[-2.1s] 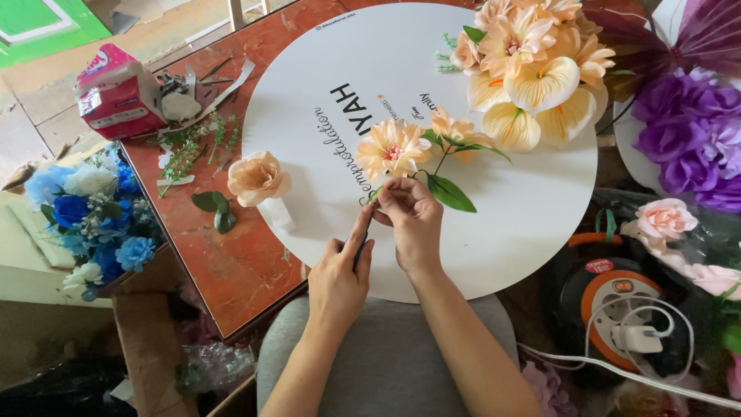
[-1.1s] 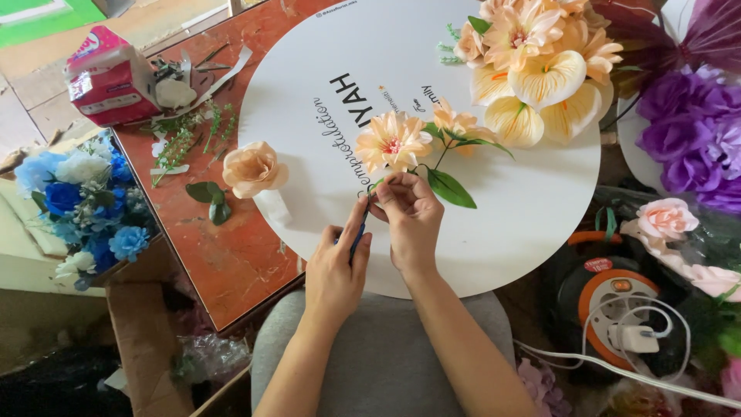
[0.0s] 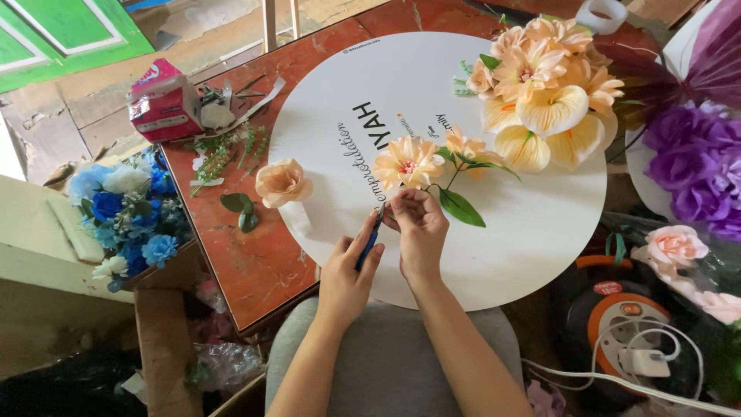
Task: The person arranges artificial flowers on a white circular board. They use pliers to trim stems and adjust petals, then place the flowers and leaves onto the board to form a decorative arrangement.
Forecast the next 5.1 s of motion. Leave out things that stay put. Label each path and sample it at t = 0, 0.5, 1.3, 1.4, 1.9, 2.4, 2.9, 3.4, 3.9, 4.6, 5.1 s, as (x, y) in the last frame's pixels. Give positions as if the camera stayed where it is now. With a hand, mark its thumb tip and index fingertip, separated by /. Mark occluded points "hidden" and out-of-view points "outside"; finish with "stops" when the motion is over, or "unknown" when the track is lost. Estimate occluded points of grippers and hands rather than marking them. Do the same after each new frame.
blue-handled pliers: (370, 237) (370, 244) (211, 179) (215, 181) (217, 181) (214, 180) (206, 198) (224, 192) (225, 192) (223, 195) (221, 198)
stem with two green leaves: (449, 202) (450, 203) (408, 208) (406, 207) (404, 207) (403, 210) (400, 209) (398, 209) (400, 210) (419, 202) (440, 197)
dark green leaf sprig: (241, 210) (241, 210) (241, 210) (241, 210) (241, 210) (241, 210) (241, 210) (241, 210) (241, 210) (238, 169) (253, 167)
left hand: (379, 248)/(373, 214) (367, 244)/(374, 218) (225, 181)/(219, 170) (222, 168)/(219, 166) (221, 159)/(219, 170) (221, 160)/(220, 175) (217, 207)/(191, 198) (236, 201)/(206, 194) (222, 197)/(208, 191) (226, 177)/(214, 167) (409, 215)/(421, 207)
right hand: (394, 195)/(400, 194) (406, 194)/(409, 194) (416, 191)/(421, 190) (417, 191)/(421, 190) (415, 189)/(418, 189) (414, 190)/(417, 190) (413, 190)/(416, 190) (409, 192)/(413, 191) (416, 190)/(420, 188) (466, 175)/(468, 176) (480, 173)/(482, 173)

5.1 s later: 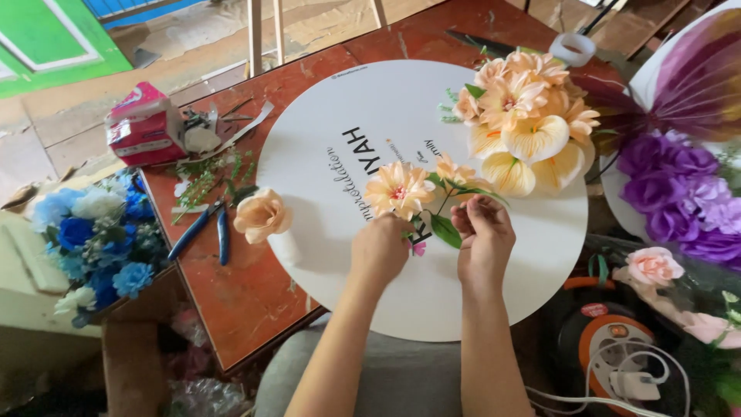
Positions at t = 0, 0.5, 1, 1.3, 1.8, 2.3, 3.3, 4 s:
peach dahlia flower head: (398, 190) (400, 178) (392, 169) (396, 185) (378, 194) (368, 194) stops
stem with two green leaves: (433, 222) (434, 224) (426, 216) (421, 216) (418, 218) (425, 216) (422, 219) (429, 218)
left hand: (402, 241)/(413, 232) (412, 225)/(401, 184) (389, 191)/(387, 186) (387, 199)/(387, 197) (368, 219)/(370, 200) (413, 225)/(418, 210) (424, 231)/(424, 223) (423, 231)/(430, 212)
right hand: (473, 199)/(475, 200) (467, 201)/(470, 201) (460, 202)/(462, 200) (443, 209)/(447, 200) (452, 208)/(456, 202) (448, 208)/(452, 206) (435, 216)/(436, 211) (441, 216)/(441, 210)

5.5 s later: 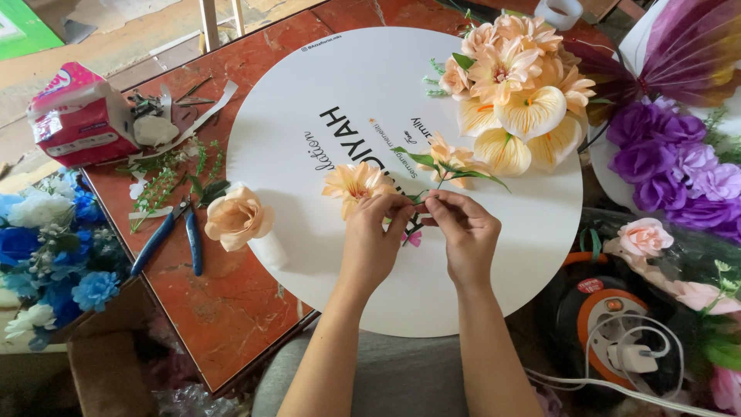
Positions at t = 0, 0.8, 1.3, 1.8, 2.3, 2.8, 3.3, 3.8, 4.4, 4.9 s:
stem with two green leaves: (417, 203) (413, 204) (415, 206) (425, 205) (443, 197) (453, 204) (445, 211) (452, 210) (461, 215) (458, 215)
left hand: (413, 209)/(412, 208) (406, 197)/(403, 197) (391, 196)/(389, 186) (402, 206)/(397, 180) (408, 209)/(409, 193) (411, 211)/(415, 196) (417, 216)/(425, 209) (416, 222)/(420, 203) (429, 230)/(432, 194) (425, 234)/(429, 193)
right hand: (430, 199)/(431, 195) (420, 206)/(421, 205) (444, 210)/(420, 208) (436, 202)/(439, 200) (462, 193)/(468, 190) (441, 197)/(437, 193) (432, 205)/(430, 196) (436, 206)/(433, 196) (441, 199)/(437, 196) (432, 203)/(432, 196)

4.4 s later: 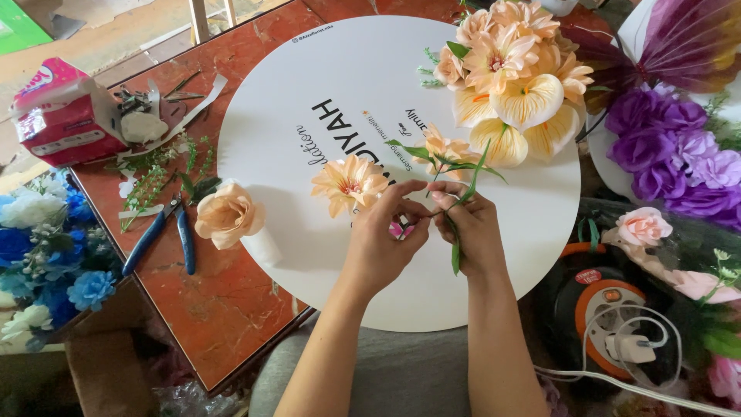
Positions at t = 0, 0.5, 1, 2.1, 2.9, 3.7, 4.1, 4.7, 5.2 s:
peach dahlia flower head: (350, 185) (350, 185) (350, 185) (350, 185) (350, 185) (354, 162) (354, 146) (402, 166) (401, 166)
stem with two green leaves: (456, 208) (453, 208) (445, 213) (425, 212) (432, 192) (447, 167) (420, 174) stops
left hand: (423, 225)/(426, 188) (419, 229)/(423, 187) (413, 229)/(430, 199) (405, 214)/(414, 186) (410, 207)/(397, 180) (348, 186)/(346, 176) (351, 174)/(350, 162) (400, 189)/(392, 195) (398, 189)/(389, 199)
right hand: (436, 192)/(432, 189) (427, 197)/(427, 189) (422, 212)/(419, 200) (419, 220)/(427, 203) (421, 212)/(420, 197) (441, 189)/(438, 188) (424, 197)/(422, 193) (414, 201)/(410, 200) (414, 201)/(412, 199)

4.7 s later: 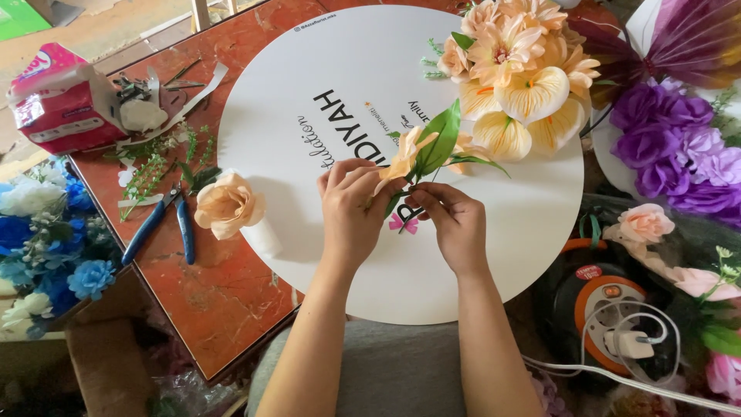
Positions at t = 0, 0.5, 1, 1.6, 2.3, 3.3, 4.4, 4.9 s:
peach dahlia flower head: (405, 158) (404, 157) (416, 169) (421, 181) (408, 169) (386, 170) (250, 222) (246, 240)
stem with two green leaves: (426, 162) (423, 164) (446, 146) (449, 152) (436, 132) (329, 163) (216, 260) (227, 287)
left hand: (402, 182)/(394, 187) (400, 182)/(390, 192) (398, 190)/(404, 189) (402, 197)/(410, 196) (396, 195)/(400, 167) (368, 191)/(366, 176) (256, 256)/(249, 273) (258, 262)/(248, 261)
right hand: (416, 194)/(412, 193) (416, 194)/(413, 192) (422, 199)/(418, 189) (423, 205)/(430, 186) (414, 206)/(420, 198) (416, 195)/(412, 186) (414, 191)/(408, 189) (331, 245)/(329, 239)

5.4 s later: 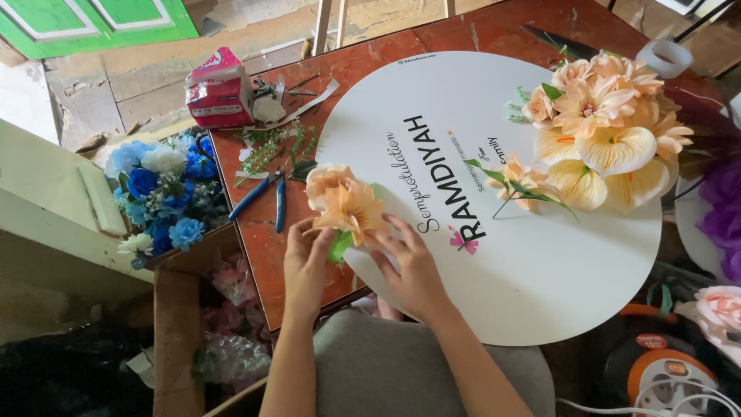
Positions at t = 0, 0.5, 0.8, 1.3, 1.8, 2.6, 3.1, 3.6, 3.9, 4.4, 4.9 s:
peach dahlia flower head: (351, 212) (345, 220) (349, 224) (344, 225) (343, 224) (346, 225) (339, 226) (362, 216) stops
stem with two green leaves: (340, 244) (348, 225) (355, 215) (374, 199) (340, 221) (337, 210) (337, 216) (356, 211) stops
left hand: (330, 228)/(320, 220) (345, 227)/(333, 222) (324, 242)/(331, 229) (328, 228)/(335, 219) (334, 269)/(317, 251) (320, 229)/(324, 232) (315, 228)/(313, 220) (369, 249)/(374, 231) (463, 239)/(454, 222) (454, 231)/(462, 223) (301, 177)/(294, 174)
right hand: (373, 253)/(364, 229) (352, 270)/(353, 250) (384, 222)/(390, 209) (349, 230)/(379, 194) (345, 224)/(374, 203) (348, 228)/(378, 193) (359, 217)/(389, 187) (490, 228)/(495, 230) (465, 240)/(478, 234) (472, 240)/(479, 227) (480, 236)/(477, 231)

